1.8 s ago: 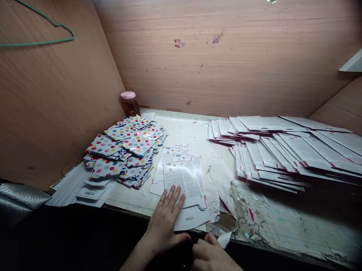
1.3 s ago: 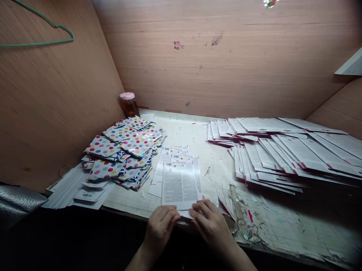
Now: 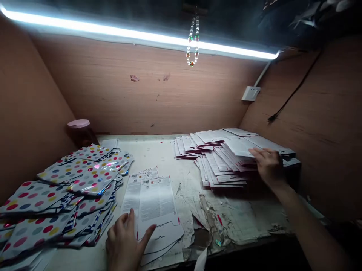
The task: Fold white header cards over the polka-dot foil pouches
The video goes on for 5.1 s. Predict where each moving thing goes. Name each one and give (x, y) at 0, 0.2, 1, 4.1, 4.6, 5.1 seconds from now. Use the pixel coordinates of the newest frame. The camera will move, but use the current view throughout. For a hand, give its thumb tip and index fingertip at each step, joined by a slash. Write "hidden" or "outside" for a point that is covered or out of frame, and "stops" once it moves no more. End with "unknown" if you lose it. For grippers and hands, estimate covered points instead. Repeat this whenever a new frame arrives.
white printed card sleeve: (157, 205) (157, 205) (150, 201) hidden hidden hidden
polka-dot foil pouch: hidden hidden hidden (150, 220) (173, 257) outside
left hand: (148, 222)/(130, 210) (151, 218)/(129, 209) (146, 212)/(137, 211) unknown
right hand: (257, 158)/(248, 153) (262, 154)/(255, 151) (182, 242)/(174, 238) (151, 252)/(145, 206) outside/(156, 261) outside

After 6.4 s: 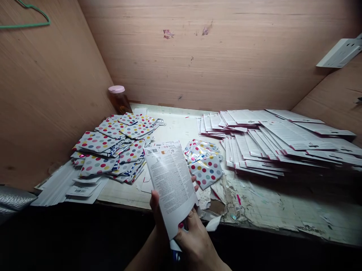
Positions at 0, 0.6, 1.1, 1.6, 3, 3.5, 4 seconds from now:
white printed card sleeve: (171, 188) (179, 190) (197, 211) (192, 196) (183, 193) (183, 186) (281, 141)
polka-dot foil pouch: (181, 232) (180, 240) hidden hidden hidden hidden hidden
left hand: (153, 191)/(184, 174) (156, 186)/(192, 181) (193, 205)/(205, 202) (175, 170)/(178, 168) (180, 241)/(186, 220) (174, 227)/(180, 212) (174, 186)/(165, 167)
right hand: (168, 237)/(160, 216) (176, 243)/(161, 229) (178, 216)/(179, 202) (190, 243)/(186, 224) (208, 242)/(198, 235) (197, 217)/(192, 209) (296, 165)/(285, 148)

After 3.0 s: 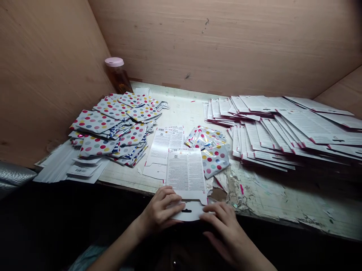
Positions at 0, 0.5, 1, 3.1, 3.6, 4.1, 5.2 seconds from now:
white printed card sleeve: (186, 181) (185, 173) (314, 130) (330, 128) stops
white printed card sleeve: (167, 146) (167, 146) (169, 149) hidden hidden (169, 193) (188, 171)
polka-dot foil pouch: (215, 160) (215, 160) (215, 160) (208, 160) (193, 201) hidden hidden
left hand: (180, 223)/(187, 205) (174, 211)/(182, 197) (177, 172)/(168, 153) unknown
right hand: (208, 227)/(199, 220) (198, 203)/(193, 195) (321, 160)/(314, 140) (217, 165)/(202, 155) (201, 203)/(189, 183) (194, 215)/(182, 197) (202, 180)/(200, 182)

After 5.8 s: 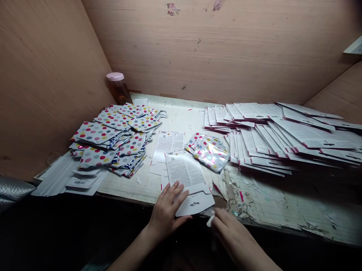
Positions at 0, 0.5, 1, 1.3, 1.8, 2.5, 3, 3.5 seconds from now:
white printed card sleeve: (188, 181) (185, 174) (186, 183) (190, 186) (262, 110) (275, 109) stops
white printed card sleeve: (169, 145) (169, 145) (169, 145) (169, 145) (168, 151) (159, 152) (171, 173) hidden
left hand: (191, 216)/(188, 191) (178, 198)/(183, 193) (172, 212)/(183, 207) (182, 236)/(193, 229) (171, 163)/(152, 151) (178, 182)/(170, 173) (181, 206)/(173, 194) unknown
right hand: (211, 216)/(208, 221) (197, 194)/(198, 199) (216, 219)/(211, 210) (201, 217)/(189, 197) (272, 114)/(260, 111) (199, 192)/(191, 179) (202, 193)/(196, 187) (201, 193)/(196, 187)

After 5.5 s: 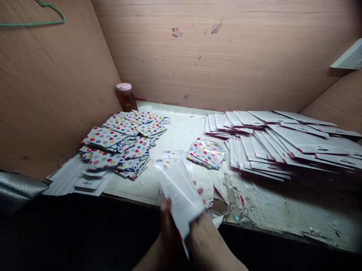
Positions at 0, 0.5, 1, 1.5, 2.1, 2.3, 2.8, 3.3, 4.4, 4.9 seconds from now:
white printed card sleeve: (180, 196) (183, 180) (184, 181) (184, 180) (183, 180) (186, 184) (189, 186) (186, 179) (243, 116) (252, 117)
white printed card sleeve: (176, 155) (176, 155) (176, 155) (176, 155) (176, 155) (176, 155) (176, 155) (176, 155) (176, 155) (176, 172)
left hand: (172, 196)/(194, 190) (185, 204)/(190, 190) (187, 209)/(187, 189) (188, 209)/(187, 190) (190, 216)/(187, 189) (188, 220)/(186, 197) (180, 218)/(185, 215) (180, 205)/(183, 207) (180, 179)/(164, 164) (164, 172)/(157, 166)
right hand: (185, 241)/(181, 214) (195, 191)/(193, 193) (195, 192)/(194, 195) (195, 192)/(196, 196) (195, 203)/(194, 207) (209, 219)/(203, 221) (193, 229)/(202, 230) (194, 202)/(192, 206) (245, 124)/(244, 119) (203, 187)/(197, 176)

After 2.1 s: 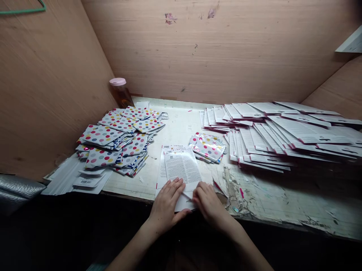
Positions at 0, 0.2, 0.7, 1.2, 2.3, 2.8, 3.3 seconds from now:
white printed card sleeve: (183, 175) (186, 179) (188, 180) (185, 174) (243, 108) (252, 108) (252, 108)
white printed card sleeve: (161, 166) (161, 166) (161, 166) (161, 166) (161, 166) (174, 167) (169, 165)
left hand: (190, 210)/(187, 184) (188, 213)/(185, 192) (180, 212)/(185, 209) (180, 199)/(183, 202) (179, 174)/(163, 160) (163, 167)/(156, 162) (160, 163)/(155, 162)
right hand: (195, 197)/(194, 201) (209, 212)/(203, 215) (193, 223)/(202, 223) (194, 196)/(192, 200) (245, 116)/(244, 111) (203, 181)/(196, 170) (197, 192)/(189, 187)

